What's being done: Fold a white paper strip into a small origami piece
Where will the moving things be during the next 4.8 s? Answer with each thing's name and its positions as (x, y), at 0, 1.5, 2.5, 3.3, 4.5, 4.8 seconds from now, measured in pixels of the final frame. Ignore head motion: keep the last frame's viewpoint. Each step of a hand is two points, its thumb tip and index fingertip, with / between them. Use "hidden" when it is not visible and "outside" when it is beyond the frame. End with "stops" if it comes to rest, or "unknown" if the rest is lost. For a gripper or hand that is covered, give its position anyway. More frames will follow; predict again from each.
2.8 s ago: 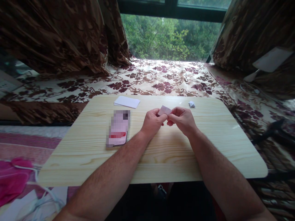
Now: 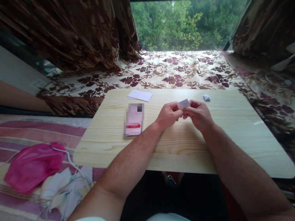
left hand: (183, 113)/(184, 114) (182, 109)/(182, 110) (182, 110)/(182, 112) (184, 112)/(186, 114) (182, 110)/(182, 111) (182, 107)/(181, 109)

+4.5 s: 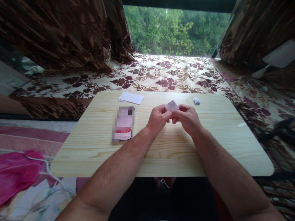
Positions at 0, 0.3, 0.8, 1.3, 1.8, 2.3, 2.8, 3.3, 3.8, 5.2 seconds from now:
small folded white paper: (171, 107) (170, 108) (170, 107) (170, 107) (165, 105) (167, 106) stops
left hand: (172, 114)/(172, 115) (172, 111)/(171, 113) (171, 109)/(168, 112) (172, 110)/(169, 112) (168, 106)/(167, 109) (171, 108)/(169, 110) (172, 109)/(170, 111) (170, 106)/(169, 109) (171, 106)/(169, 108) (171, 108)/(171, 110)
right hand: (172, 114)/(175, 115) (172, 115)/(174, 115) (172, 111)/(174, 113) (174, 113)/(174, 112) (172, 111)/(174, 107) (170, 110)/(174, 107) (171, 110)/(174, 107) (172, 110)/(174, 108) (173, 109)/(176, 107) (174, 109)/(174, 110)

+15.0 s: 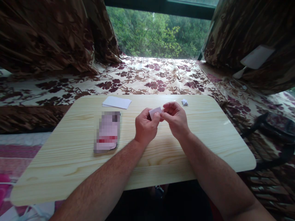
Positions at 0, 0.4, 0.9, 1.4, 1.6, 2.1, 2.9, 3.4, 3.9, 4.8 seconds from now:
right hand: (160, 113)/(166, 108) (162, 113)/(166, 107) (159, 115)/(164, 108) (158, 116)/(162, 108) (159, 116)/(163, 108) (159, 116)/(163, 108) (158, 116)/(163, 110) (157, 117)/(162, 109) stops

